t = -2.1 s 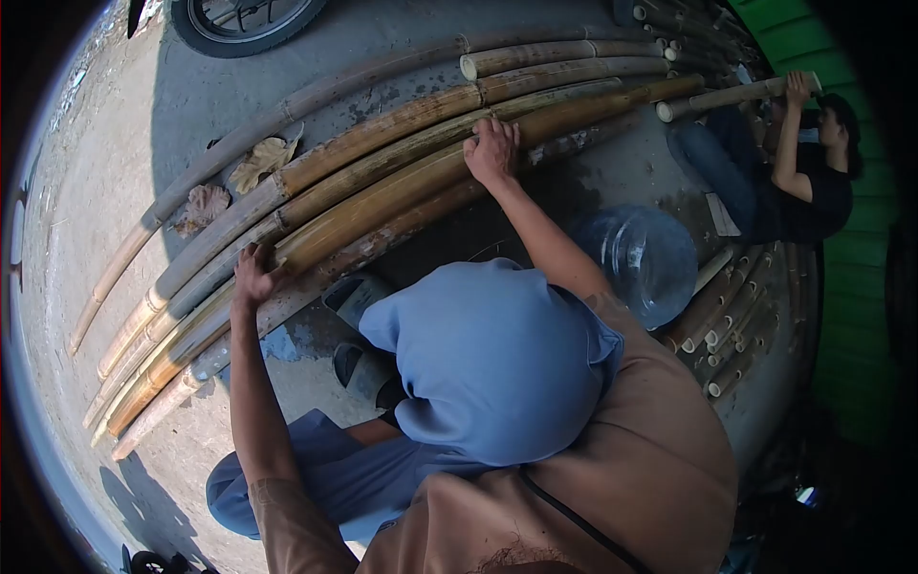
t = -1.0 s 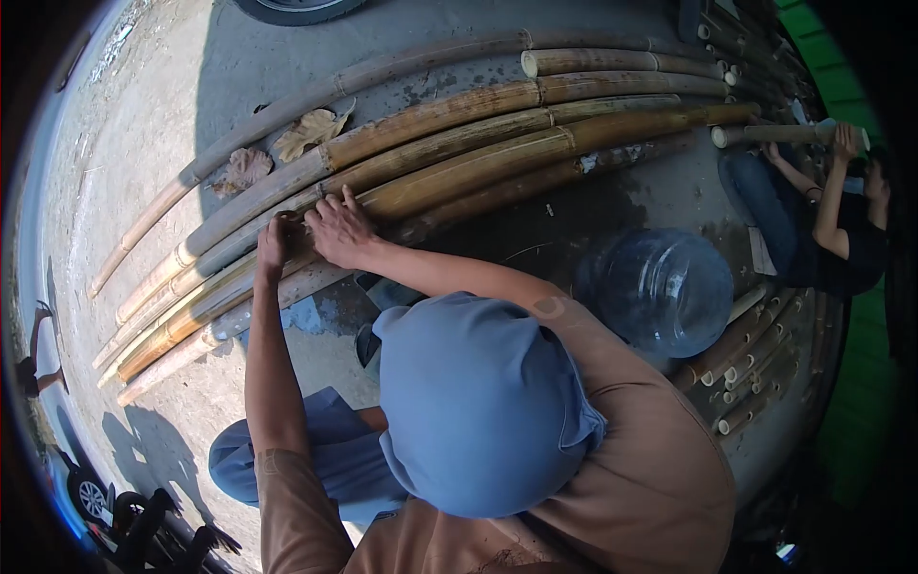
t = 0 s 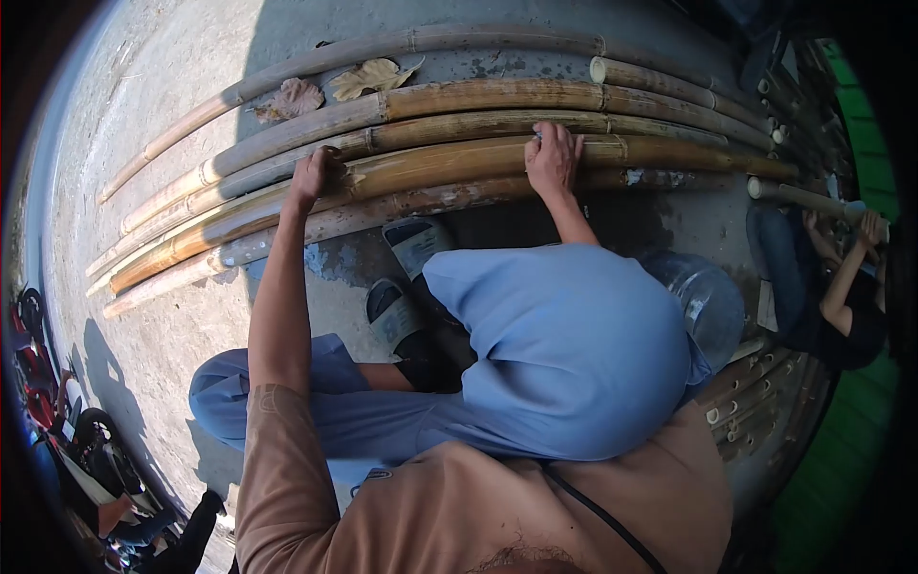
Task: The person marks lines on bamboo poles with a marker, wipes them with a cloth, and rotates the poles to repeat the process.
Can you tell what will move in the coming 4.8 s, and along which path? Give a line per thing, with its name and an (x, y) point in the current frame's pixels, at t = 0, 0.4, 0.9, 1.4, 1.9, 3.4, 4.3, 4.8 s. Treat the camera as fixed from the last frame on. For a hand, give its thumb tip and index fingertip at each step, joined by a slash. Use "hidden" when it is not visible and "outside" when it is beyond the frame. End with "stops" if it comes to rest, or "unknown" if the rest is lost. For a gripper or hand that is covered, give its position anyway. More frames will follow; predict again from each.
small blue-grey scrubbing cloth: (538, 139) (454, 148) (591, 137) (601, 136) (610, 134) (601, 134) (630, 139) (355, 177)
left hand: (327, 151)/(338, 156) (328, 149)/(340, 154) (326, 150)/(339, 154) (331, 158)/(336, 157) (373, 197)/(345, 170) (333, 149)/(335, 157) (362, 198)/(343, 159) (362, 197)/(352, 159)
right hand: (536, 138)/(539, 128) (452, 149)/(454, 134) (588, 135)/(592, 125) (352, 188)/(349, 171) (603, 131)/(608, 124) (594, 128)/(596, 123) (625, 137)/(628, 131) (369, 184)/(368, 165)

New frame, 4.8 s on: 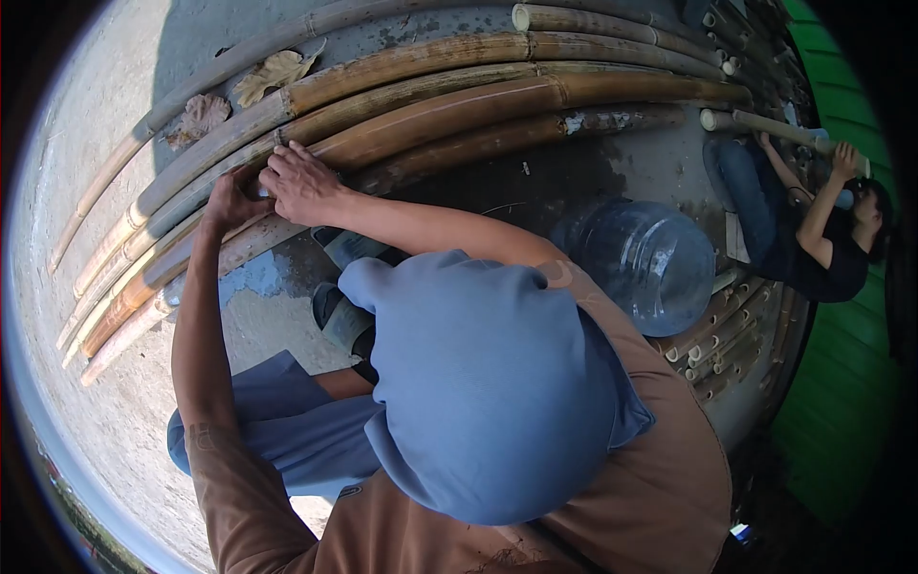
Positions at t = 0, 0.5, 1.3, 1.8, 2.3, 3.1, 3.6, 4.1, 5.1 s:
small blue-grey scrubbing cloth: (267, 188) (521, 77) (529, 81) (359, 128) (346, 136) (395, 97) (517, 78) (264, 184) (435, 98)
right hand: (282, 192)/(278, 172) (514, 75)/(518, 68) (519, 82)/(528, 74) (354, 129)/(357, 115) (342, 138)/(344, 125) (393, 99)/(396, 92) (510, 77)/(517, 63) (270, 188)/(266, 172) (430, 94)/(438, 81)

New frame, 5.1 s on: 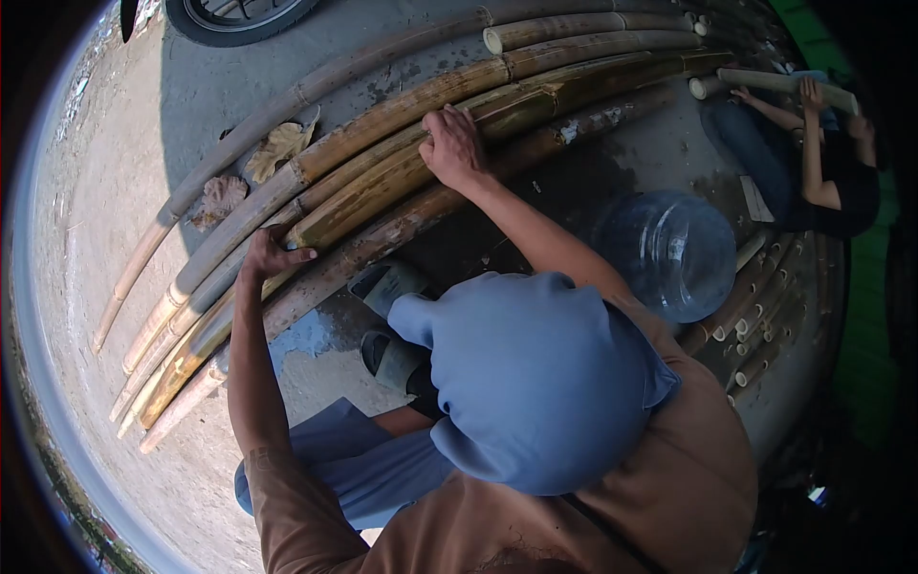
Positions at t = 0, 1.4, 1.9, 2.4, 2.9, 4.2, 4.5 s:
thick golden-brown bamboo pole: (347, 210) (366, 191) (349, 209) (340, 213) (332, 224) (403, 186) (414, 185)
small blue-grey scrubbing cloth: (432, 142) (311, 234) (499, 107) (430, 142) (361, 209) hidden hidden
left hand: (314, 255)/(297, 235) (307, 265)/(287, 230) (305, 262)/(288, 228) (311, 265)/(283, 231) (308, 265)/(294, 227) (293, 299)/(260, 262) (346, 260)/(314, 218)
right hand: (426, 139)/(430, 126) (319, 239)/(311, 220) (494, 106)/(497, 96) (425, 142)/(425, 127) (358, 221)/(349, 194) (712, 272)/(700, 266) (644, 246)/(638, 238)

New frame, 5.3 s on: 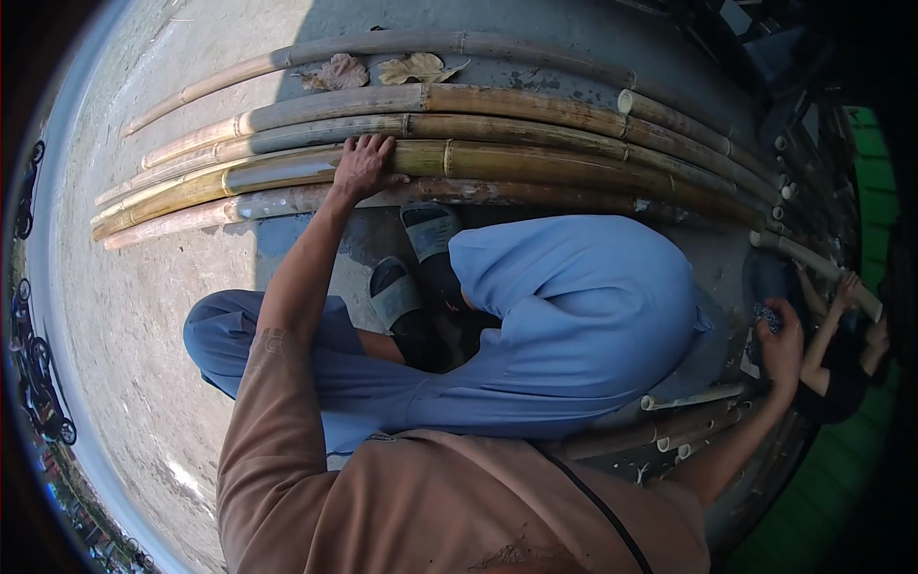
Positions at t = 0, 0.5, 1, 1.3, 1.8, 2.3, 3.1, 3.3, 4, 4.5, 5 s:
thick golden-brown bamboo pole: (466, 161) (470, 158) (481, 158) (491, 158) (491, 157) (499, 159) (491, 157) (482, 157) (475, 162) (471, 159) (479, 159)
small blue-grey scrubbing cloth: (770, 319) (511, 142) (649, 171) (475, 152) (638, 164) (550, 147) (585, 152) (613, 157) (622, 167) (516, 147) (531, 148)
left hand: (403, 181)/(390, 135) (432, 178)/(414, 139) (426, 179)/(414, 140) (428, 181)/(415, 140) (431, 178)/(415, 139) (430, 179)/(419, 139) (429, 179)/(415, 139) (434, 181)/(419, 140) (446, 182)/(427, 139) stops
right hand: (765, 324)/(772, 304) (503, 139)/(514, 130) (643, 170)/(654, 167) (472, 153)/(477, 138) (637, 163)/(643, 160) (547, 150)/(554, 141) (583, 154)/(587, 146) (608, 159)/(613, 154) (621, 171)/(628, 163) (512, 153)/(519, 139) (527, 151)/(538, 143)

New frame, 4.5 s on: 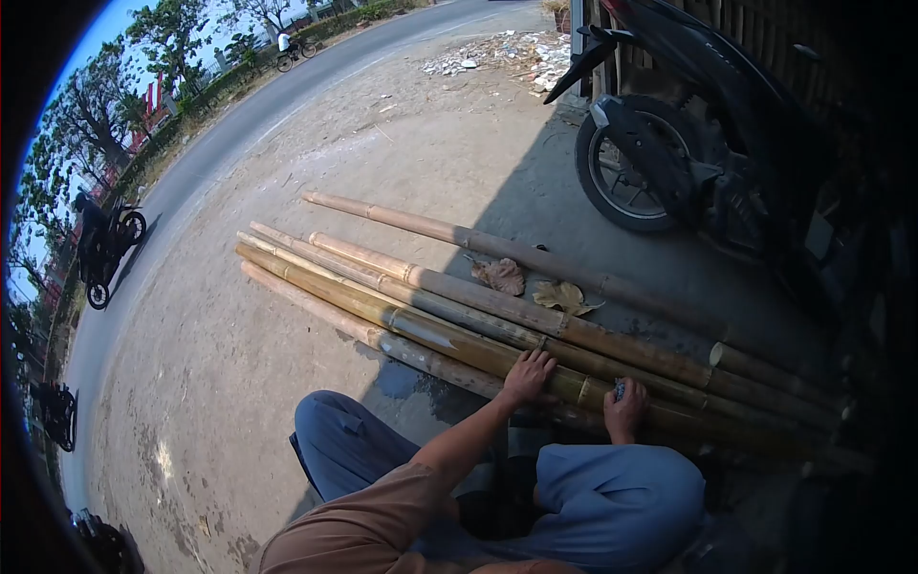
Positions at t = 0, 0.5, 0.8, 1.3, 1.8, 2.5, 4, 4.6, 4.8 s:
thick golden-brown bamboo pole: (585, 392) (593, 393) (593, 395) (590, 391) (591, 393) (617, 383) (617, 383) (617, 383) (593, 392)
small blue-grey scrubbing cloth: (620, 389) (630, 392) (646, 395) (595, 388) (701, 413) (682, 404) (686, 403) (591, 391) (679, 404)
left hand: (554, 400)/(554, 362) (556, 401)/(554, 362) (555, 401)/(553, 364) (555, 402)/(553, 364) (555, 401)/(553, 363) (468, 152)/(484, 78) unknown
right hand: (615, 393)/(624, 383) (627, 393)/(637, 389) (643, 396)/(652, 391) (594, 390)/(604, 381) (697, 411)/(708, 407) (679, 404)/(686, 400) (681, 405)/(689, 401) (589, 393)/(597, 381) (673, 406)/(684, 400)

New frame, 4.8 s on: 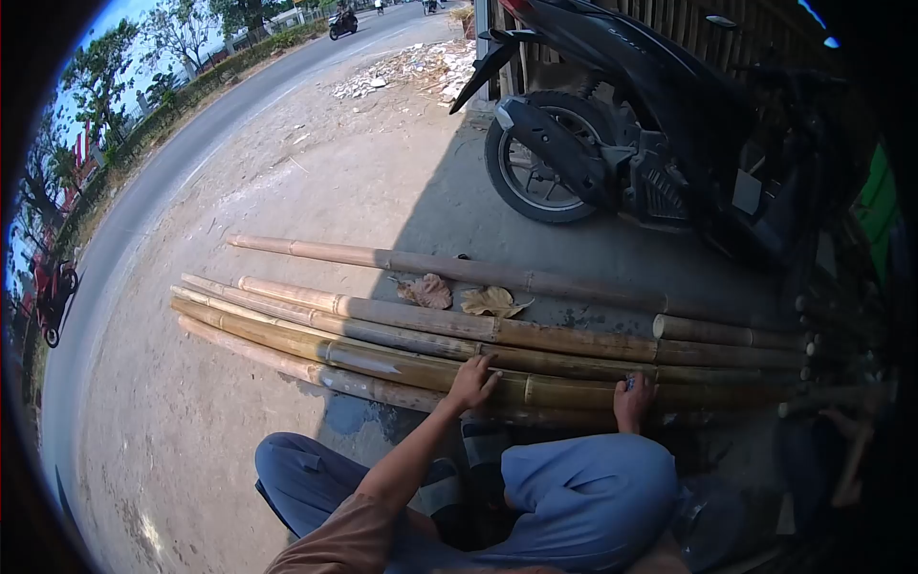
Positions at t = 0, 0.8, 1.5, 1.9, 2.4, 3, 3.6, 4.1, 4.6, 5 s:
thick golden-brown bamboo pole: (534, 390) (533, 391) (531, 391) (519, 385) (527, 390) (525, 391) (520, 390) (513, 386) (532, 387) (540, 387)
small blue-grey scrubbing cloth: (628, 382) (647, 383) (627, 380) (531, 380) (646, 384) (633, 380) (576, 382) (529, 386) (644, 380) (562, 380)
left hand: (501, 376)/(494, 354) (505, 406)/(503, 366) (507, 406)/(496, 373) stops
right hand: (624, 385)/(633, 377) (643, 383)/(651, 377) (624, 379)/(632, 375) (530, 381)/(535, 374) (642, 384)/(650, 378) (631, 384)/(638, 376) (573, 383)/(578, 374) (529, 390)/(534, 377) (639, 381)/(647, 372) (557, 379)/(562, 369)

